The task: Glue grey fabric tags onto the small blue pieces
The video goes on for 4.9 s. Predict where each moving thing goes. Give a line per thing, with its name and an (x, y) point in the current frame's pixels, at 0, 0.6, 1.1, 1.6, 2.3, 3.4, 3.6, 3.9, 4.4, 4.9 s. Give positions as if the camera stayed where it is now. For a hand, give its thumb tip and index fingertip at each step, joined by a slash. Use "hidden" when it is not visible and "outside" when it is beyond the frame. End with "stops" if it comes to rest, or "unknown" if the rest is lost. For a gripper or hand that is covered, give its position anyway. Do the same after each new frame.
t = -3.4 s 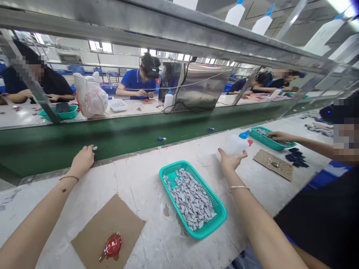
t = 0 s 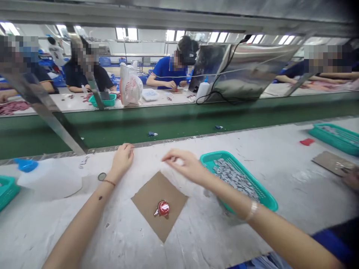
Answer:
white glue bottle with blue nozzle: (50, 178) (50, 178) (50, 178) (29, 170) (50, 165) stops
small blue piece with grey tip: (153, 134) (155, 135) outside (29, 205) (63, 193) (134, 195) (135, 201) (134, 203) (138, 206) (141, 205)
small grey fabric tag: hidden hidden hidden (205, 197) (201, 214) (160, 198) (157, 193) (150, 199) (152, 206) (150, 206)
left hand: (132, 150)/(136, 148) (154, 133)/(153, 130) (58, 187)/outside (53, 168)/(21, 174) (64, 182)/(53, 184) (145, 194)/(141, 192) (149, 202)/(144, 197) (149, 205)/(144, 199) (151, 208)/(146, 204) (150, 207)/(147, 201)
right hand: (167, 161)/(161, 161) (219, 169)/(212, 170) (210, 171)/(212, 169) (212, 206)/(208, 199) (207, 219)/(199, 212) (161, 199)/(160, 198) (157, 194)/(157, 191) (151, 200)/(150, 200) (153, 206)/(151, 207) (149, 198)/(150, 198)

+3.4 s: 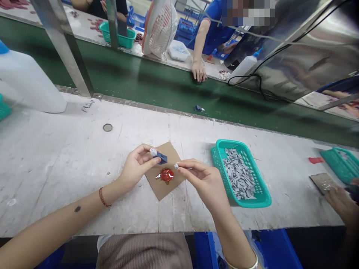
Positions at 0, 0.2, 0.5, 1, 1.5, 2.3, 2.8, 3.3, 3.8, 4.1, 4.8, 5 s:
small blue piece with grey tip: (159, 156) (163, 163) (162, 165) (165, 169) (169, 169) (140, 120) (141, 94) (120, 90) stops
small blue piece with grey tip: (199, 108) (199, 108) (199, 108) (199, 108) (199, 108) (199, 108) (199, 108) (188, 92) (181, 141) (162, 147) (157, 153) (157, 154)
small grey fabric tag: (176, 166) (177, 161) (170, 164) (170, 171) (168, 171) (142, 124) hidden hidden hidden hidden hidden hidden
small grey fabric tag: hidden hidden hidden hidden hidden hidden hidden (205, 185) (200, 189) (195, 185) (171, 173) (170, 173)
left hand: (161, 158)/(155, 155) (166, 167)/(160, 160) (166, 169)/(160, 162) (168, 173)/(162, 168) (168, 172)/(166, 166) (148, 124)/(144, 124) (145, 96)/(144, 90) (158, 97)/(159, 95) (160, 141)/(157, 138) (157, 149)/(154, 146) (159, 157)/(159, 153) (160, 158)/(160, 154)
right hand: (177, 167)/(175, 166) (178, 162)/(176, 158) (171, 166)/(170, 165) (171, 172)/(169, 172) (173, 164)/(169, 164) (239, 159)/(230, 156) (234, 160)/(226, 157) (210, 192)/(205, 191) (204, 193)/(198, 188) (199, 188)/(194, 187) (175, 175)/(168, 176) (175, 175)/(168, 175)

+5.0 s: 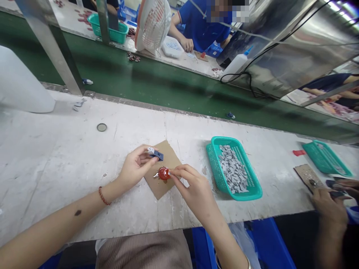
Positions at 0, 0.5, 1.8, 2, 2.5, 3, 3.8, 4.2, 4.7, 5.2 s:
small blue piece with grey tip: (156, 154) (164, 166) (161, 170) (155, 167) (122, 139) (134, 97) (117, 91) stops
small blue piece with grey tip: (231, 115) (231, 115) (231, 115) (231, 115) (231, 115) (231, 115) (252, 98) (257, 120) (172, 154) (158, 157)
small grey fabric tag: (169, 172) (177, 166) (169, 173) (164, 174) (142, 143) hidden hidden hidden hidden hidden
small grey fabric tag: hidden hidden hidden hidden hidden hidden (201, 192) (202, 193) (197, 190) (169, 171)
left hand: (158, 157)/(158, 153) (165, 170)/(165, 165) (168, 173)/(170, 171) (171, 180)/(170, 166) (150, 142)/(146, 137) (154, 98)/(153, 93) (195, 107)/(195, 105) (187, 131)/(183, 122) (161, 155)/(157, 151) (158, 160)/(157, 157)
right hand: (173, 174)/(166, 174) (178, 166)/(176, 163) (170, 164)/(170, 165) (167, 165)/(169, 164) (232, 156)/(227, 156) (234, 156)/(230, 159) (208, 197)/(198, 192) (207, 194)/(199, 191) (200, 190)/(195, 189) (173, 173)/(168, 174)

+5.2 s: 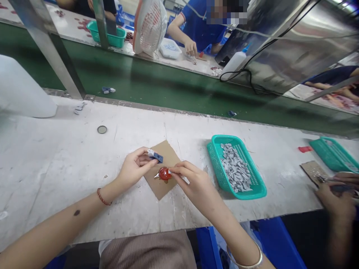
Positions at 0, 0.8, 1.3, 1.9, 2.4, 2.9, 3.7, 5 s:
small blue piece with grey tip: (155, 156) (157, 160) (155, 159) (163, 166) (165, 168) (171, 171) (145, 100) (56, 79)
small blue piece with grey tip: (232, 114) (232, 114) (232, 114) (232, 114) (232, 114) (232, 114) (232, 114) (175, 138)
small grey fabric tag: (169, 171) (169, 161) (163, 162) (168, 168) (166, 172) (164, 176) hidden hidden
left hand: (158, 160)/(157, 158) (161, 165)/(159, 161) (161, 166)/(159, 162) (166, 171)/(166, 168) (166, 171)/(168, 166) (172, 178)/(173, 163) (148, 106)/(143, 100) (165, 139)/(166, 137)
right hand: (173, 173)/(168, 174) (169, 162)/(169, 159) (164, 162)/(161, 161) (174, 153)/(163, 157) (166, 159)/(158, 160) (169, 167)/(160, 160) (225, 159)/(219, 160) (207, 167)/(204, 165)

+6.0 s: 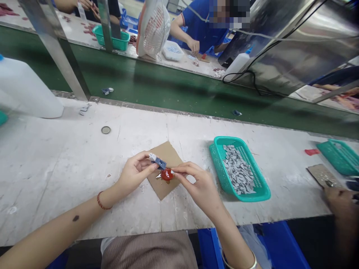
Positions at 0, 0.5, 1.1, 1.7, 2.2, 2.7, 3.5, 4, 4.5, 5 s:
small blue piece with grey tip: (159, 161) (161, 164) (161, 166) (163, 171) (154, 169) (131, 151) (139, 99) (122, 97) stops
small blue piece with grey tip: (237, 113) (237, 113) (237, 113) (237, 113) (237, 113) (237, 113) (237, 113) (204, 104) (195, 109) (164, 149)
small grey fabric tag: (172, 172) (174, 167) (164, 168) (167, 175) (159, 176) (147, 156) hidden hidden hidden hidden
small grey fabric tag: hidden hidden hidden hidden hidden hidden (244, 159) (215, 196) (211, 197) (201, 187)
left hand: (159, 163)/(158, 161) (161, 168)/(160, 164) (162, 170)/(159, 168) (164, 173)/(164, 169) (167, 181)/(165, 165) (154, 154)/(151, 143) (160, 102)/(159, 97) (195, 107)/(197, 103) (181, 110)/(184, 111) (165, 151)/(164, 148)
right hand: (175, 171)/(170, 171) (174, 168)/(173, 164) (165, 169)/(163, 166) (172, 161)/(165, 167) (160, 165)/(160, 161) (234, 158)/(227, 155) (248, 163)/(238, 157) (219, 203)/(212, 199) (215, 202)/(210, 198) (205, 190)/(200, 186)

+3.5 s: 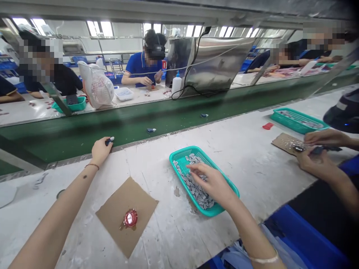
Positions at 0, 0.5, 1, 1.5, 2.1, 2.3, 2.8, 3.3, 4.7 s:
small blue piece with grey tip: (109, 140) (92, 145) stops
small blue piece with grey tip: (151, 130) (147, 131) (120, 147) (81, 203) (77, 212) (80, 211) (86, 211) (80, 212) (67, 211)
small grey fabric tag: (189, 169) (177, 222) (175, 224) (157, 218) (120, 216) (120, 216) (119, 200) (110, 204) (102, 204)
left hand: (112, 143)/(112, 139) (145, 135)/(147, 130) (124, 146)/(128, 146) (109, 196)/(111, 191) (108, 203)/(110, 197) (110, 204)/(111, 198) (113, 206)/(115, 200) (112, 207)/(114, 203) (102, 201)/(106, 193)
right hand: (193, 172)/(186, 169) (183, 228)/(175, 227) (180, 229)/(174, 226) (159, 221)/(156, 218) (124, 216)/(119, 218) (123, 216)/(119, 220) (116, 202)/(121, 197) (108, 205)/(111, 201) (122, 191)/(119, 194)

